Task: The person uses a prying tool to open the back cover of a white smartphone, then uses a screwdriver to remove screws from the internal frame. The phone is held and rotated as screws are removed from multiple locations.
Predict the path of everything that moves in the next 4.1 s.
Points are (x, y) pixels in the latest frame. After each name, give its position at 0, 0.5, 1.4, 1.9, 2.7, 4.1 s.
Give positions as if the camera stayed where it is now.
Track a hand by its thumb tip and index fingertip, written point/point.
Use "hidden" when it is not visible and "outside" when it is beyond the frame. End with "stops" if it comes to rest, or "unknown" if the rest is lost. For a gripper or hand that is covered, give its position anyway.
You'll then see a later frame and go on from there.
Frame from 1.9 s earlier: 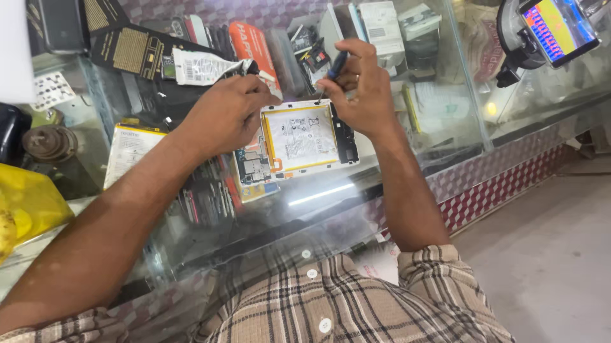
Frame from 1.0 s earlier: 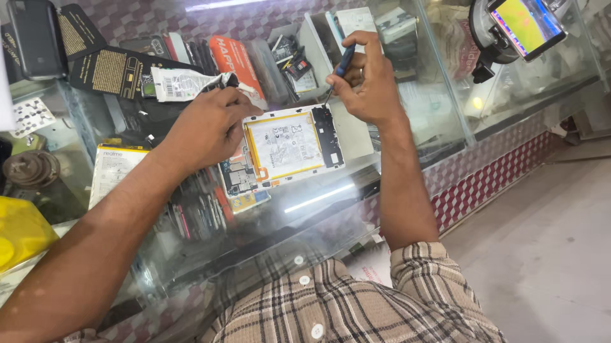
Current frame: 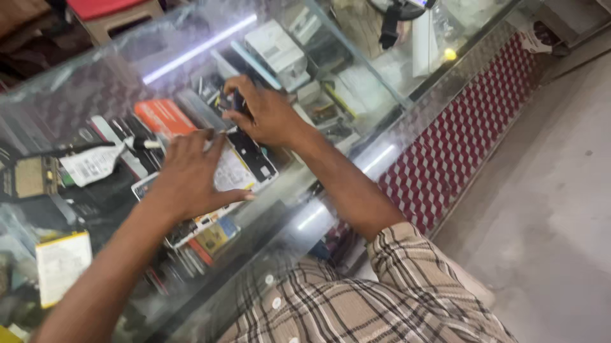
blue-handled screwdriver: (237, 105) (241, 103) (240, 98) (246, 88) (244, 92) (253, 94)
opened white smartphone: (208, 183) (207, 182) (205, 184) (210, 188) (200, 173) (206, 174)
left hand: (254, 197)/(222, 129) (256, 198)/(230, 125) (258, 197)/(232, 131) (262, 202)/(235, 132) (243, 205)/(232, 133) (256, 201)/(230, 131)
right hand: (222, 114)/(227, 83) (232, 113)/(237, 82) (232, 112)/(235, 64) (238, 101)/(240, 47) (228, 102)/(231, 53) (241, 101)/(252, 58)

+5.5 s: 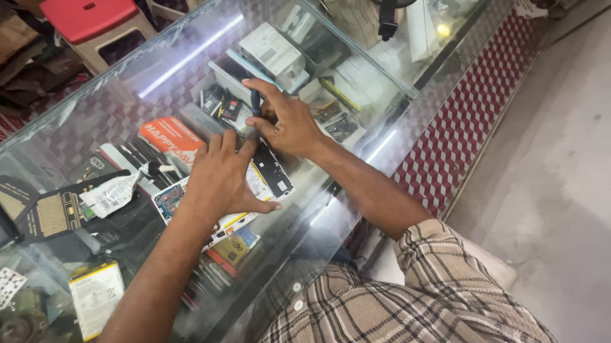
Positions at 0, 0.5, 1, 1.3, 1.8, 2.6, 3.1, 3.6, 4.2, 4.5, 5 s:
blue-handled screwdriver: (256, 109) (265, 103) (262, 104) (262, 104) (259, 106) (265, 99) (257, 109) (247, 122) (252, 117) (246, 119) (250, 112)
left hand: (274, 210)/(252, 136) (272, 209)/(249, 141) (275, 210)/(250, 138) (275, 210)/(251, 139) (275, 206)/(251, 138) (277, 207)/(238, 135) (278, 206)/(237, 138) (275, 203)/(244, 136) stops
right hand: (248, 122)/(249, 77) (253, 116)/(265, 67) (254, 120)/(256, 72) (255, 122)/(256, 75) (251, 122)/(255, 70) (246, 103)/(257, 55) (242, 115)/(245, 73) (237, 123)/(228, 101) (232, 119)/(232, 89) (237, 126)/(232, 97) (233, 128)/(238, 84)

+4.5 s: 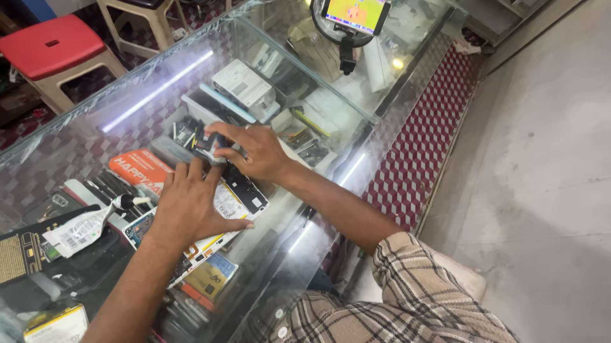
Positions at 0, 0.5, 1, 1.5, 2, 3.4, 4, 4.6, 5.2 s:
blue-handled screwdriver: (222, 147) (226, 140) (221, 143) (221, 144) (220, 145) (232, 123) (228, 134) (229, 135) (223, 143)
left hand: (248, 228)/(217, 167) (249, 227)/(216, 162) (249, 229)/(215, 165) (252, 228)/(207, 166) (251, 229)/(209, 167) (260, 225)/(218, 158) stops
right hand: (213, 154)/(208, 126) (209, 156)/(213, 114) (215, 157)/(213, 124) (215, 146)/(203, 122) (214, 148)/(203, 123) (221, 128)/(226, 88) (217, 140)/(220, 102) (218, 141)/(221, 106) (214, 151)/(213, 117)

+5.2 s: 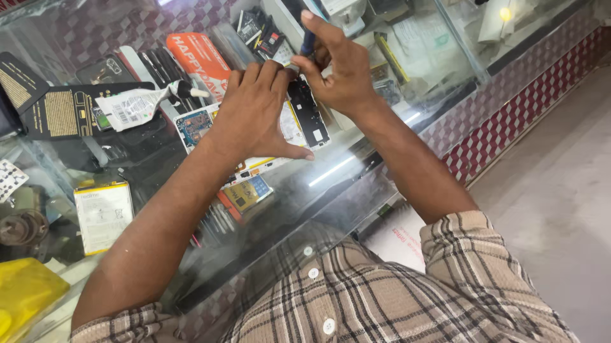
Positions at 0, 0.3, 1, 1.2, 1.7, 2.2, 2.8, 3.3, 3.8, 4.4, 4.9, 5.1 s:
blue-handled screwdriver: (305, 50) (305, 52) (362, 11) (328, 36) (321, 40) (326, 45) (323, 41) (310, 43) (311, 43) (309, 42) (304, 49) (307, 47)
right hand: (290, 56)/(306, 10) (297, 57)/(306, 20) (346, 14)/outside (311, 36)/outside (304, 42)/outside (297, 43)/outside (300, 45)/outside (300, 54)/(320, 7) (299, 43)/(313, 6) (293, 57)/(309, 3) (294, 58)/(298, 12) (293, 58)/(311, 12)

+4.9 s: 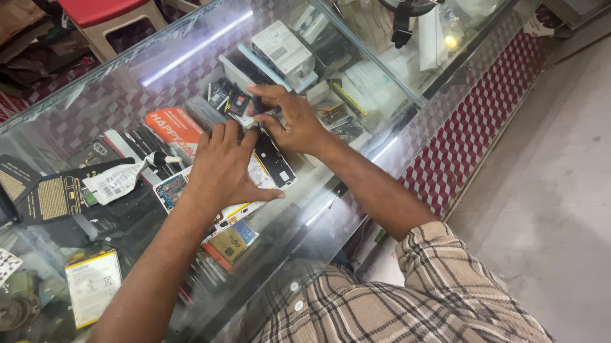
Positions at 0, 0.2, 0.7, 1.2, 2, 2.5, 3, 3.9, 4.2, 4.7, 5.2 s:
blue-handled screwdriver: (258, 109) (260, 107) (294, 79) (280, 82) (268, 101) (277, 89) (277, 91) (271, 97) (275, 100) (268, 109) (267, 107)
right hand: (251, 117)/(246, 82) (251, 117)/(257, 80) (286, 82)/(310, 44) (269, 83)/(282, 43) (260, 112)/(267, 71) (266, 96)/(277, 55) (269, 98)/(278, 60) (262, 101)/(276, 63) (261, 104)/(282, 67) (257, 114)/(270, 79) (259, 108)/(273, 77)

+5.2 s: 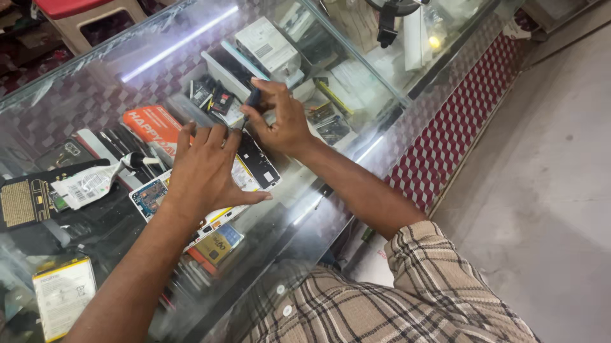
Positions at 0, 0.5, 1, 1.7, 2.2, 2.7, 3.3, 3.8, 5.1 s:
right hand: (242, 105)/(257, 74) (243, 110)/(258, 77) (238, 120)/(252, 83) (234, 115)/(241, 81) (237, 110)/(248, 74) (240, 108)/(251, 69) (238, 111)/(249, 69) (235, 113)/(246, 71) (234, 113)/(244, 71)

